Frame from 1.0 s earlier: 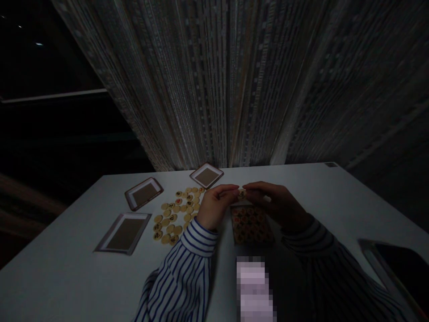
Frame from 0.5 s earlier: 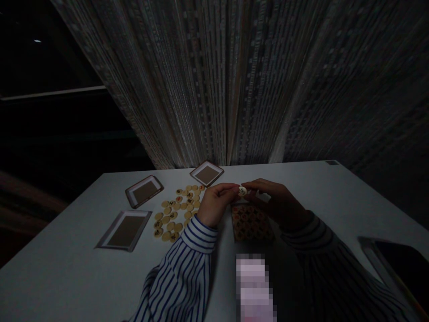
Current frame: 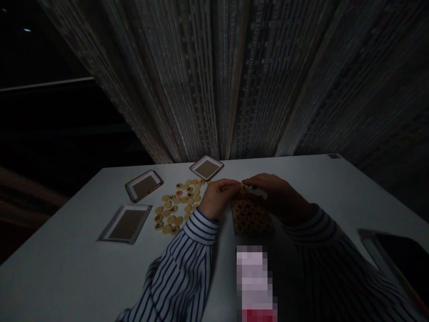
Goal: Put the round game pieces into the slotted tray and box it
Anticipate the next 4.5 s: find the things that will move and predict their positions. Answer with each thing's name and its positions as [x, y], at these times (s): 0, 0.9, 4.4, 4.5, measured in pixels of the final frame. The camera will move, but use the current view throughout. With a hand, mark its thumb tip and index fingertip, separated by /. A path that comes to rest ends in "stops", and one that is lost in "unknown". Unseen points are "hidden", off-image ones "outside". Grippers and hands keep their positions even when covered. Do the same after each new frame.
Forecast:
round wooden game piece: [244, 188] [240, 198] hidden hidden
left hand: [245, 187]/[241, 186] [235, 200]/[238, 202] [236, 214]/[238, 213] [236, 213]/[237, 213]
right hand: [244, 196]/[240, 186] [251, 205]/[246, 201] [245, 216]/[240, 216] [247, 214]/[243, 214]

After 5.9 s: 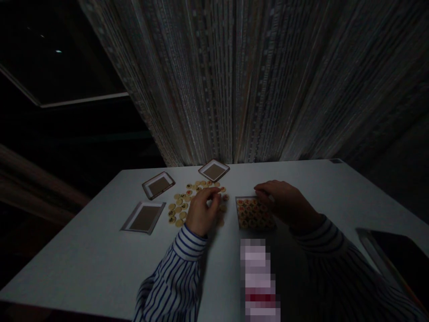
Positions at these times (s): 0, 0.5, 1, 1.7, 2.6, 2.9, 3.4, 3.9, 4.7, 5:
left hand: [218, 195]/[221, 191] [198, 229]/[198, 221] [187, 228]/[186, 222] [179, 218]/[181, 212] [176, 215]/[179, 211] [179, 216]/[182, 212] [195, 225]/[196, 218] [204, 227]/[204, 220] [202, 226]/[201, 224] [197, 221]/[197, 219]
right hand: [259, 192]/[255, 193] [257, 221]/[251, 220] [256, 226]/[251, 223] [233, 227]/[229, 224] [219, 223]/[221, 224] [219, 224]/[218, 223] [209, 227]/[207, 221] [209, 228]/[207, 221] [209, 232]/[202, 227] [214, 231]/[208, 229]

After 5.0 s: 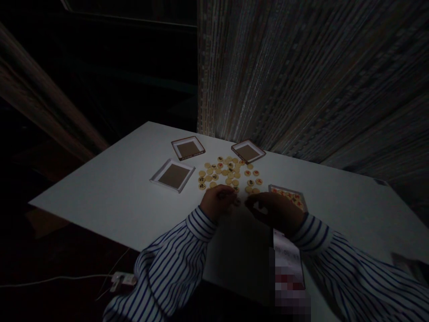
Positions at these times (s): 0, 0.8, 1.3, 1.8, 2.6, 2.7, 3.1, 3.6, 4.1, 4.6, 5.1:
round wooden game piece with red character: [247, 203] [238, 202] [238, 202] [238, 202] hidden hidden hidden hidden hidden hidden hidden
left hand: [237, 195]/[235, 194] [230, 213]/[227, 207] [226, 206]/[228, 199] [229, 200]/[228, 195] [235, 211]/[233, 206] [235, 212]/[233, 207] [227, 209]/[224, 203] [201, 184]/[204, 180] [207, 194]/[210, 187] [209, 197]/[212, 189] [210, 196]/[212, 190]
right hand: [253, 210]/[246, 207] [252, 209]/[253, 209] [253, 211]/[251, 207] [253, 211]/[250, 206] [238, 217]/[231, 210] [237, 216]/[231, 211] [235, 212]/[231, 211] [234, 211]/[232, 210] [232, 211]/[228, 210] stops

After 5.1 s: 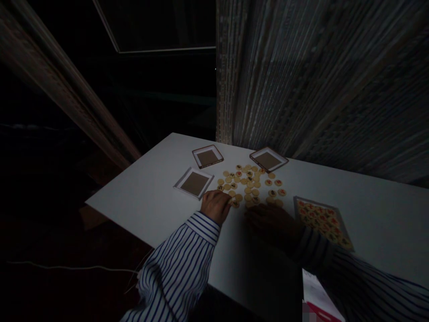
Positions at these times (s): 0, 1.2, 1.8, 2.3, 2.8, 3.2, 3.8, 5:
round wooden game piece with black character: hidden [221, 189] [219, 188] [226, 194] [228, 202] [226, 210] stops
left hand: [229, 205]/[232, 199] [218, 189]/[216, 185] [216, 186]/[217, 185] [224, 192]/[224, 191] [213, 184]/[212, 188] [215, 186]/[214, 189] [218, 168]/[219, 165] [230, 178]/[232, 174]
right hand: [251, 221]/[247, 219] [250, 220]/[247, 217] [248, 216]/[246, 214] [225, 198]/[226, 196] [228, 205]/[230, 204] [225, 212]/[227, 211] [245, 199]/[245, 199] [242, 182]/[244, 183]

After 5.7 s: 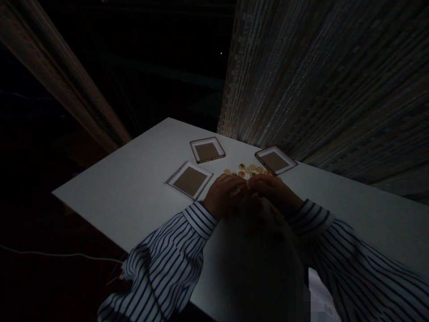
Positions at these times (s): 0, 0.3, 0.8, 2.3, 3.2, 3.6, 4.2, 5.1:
round wooden game piece with black character: hidden hidden hidden [236, 188] [236, 179] [236, 180] [232, 196] hidden
left hand: [246, 190]/[248, 184] [245, 194]/[246, 191] [245, 197]/[244, 198] [238, 192]/[238, 185] [233, 177]/[233, 175] [235, 178]/[234, 178] [211, 165]/[212, 167] [240, 162]/[240, 161]
right hand: [248, 184]/[249, 187] [256, 183]/[255, 186] [260, 186]/[258, 190] [257, 188]/[256, 191] [251, 186]/[248, 183] [234, 186]/[232, 178] [231, 197]/[230, 196] [269, 200]/[263, 196]

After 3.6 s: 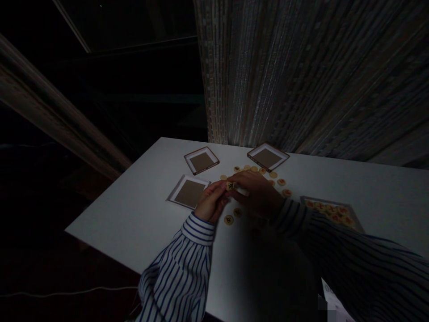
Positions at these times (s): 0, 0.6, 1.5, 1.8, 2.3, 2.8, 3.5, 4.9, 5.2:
round wooden game piece with black character: [230, 185] [231, 200] hidden hidden hidden hidden hidden hidden hidden
left hand: [228, 184]/[228, 183] [205, 175]/[207, 177] [230, 167]/[231, 167] [228, 175]/[230, 174] [232, 177]/[234, 176] [247, 185]/[247, 178] [257, 189]/[258, 186] [264, 198]/[263, 195] [268, 193]/[263, 194]
right hand: [228, 191]/[225, 184] [230, 202]/[230, 200] [267, 198]/[261, 195] [260, 195]/[263, 194] [260, 197]/[262, 197] [260, 183]/[258, 186] [258, 185]/[254, 189] [292, 185]/[287, 186] [291, 187]/[285, 188]

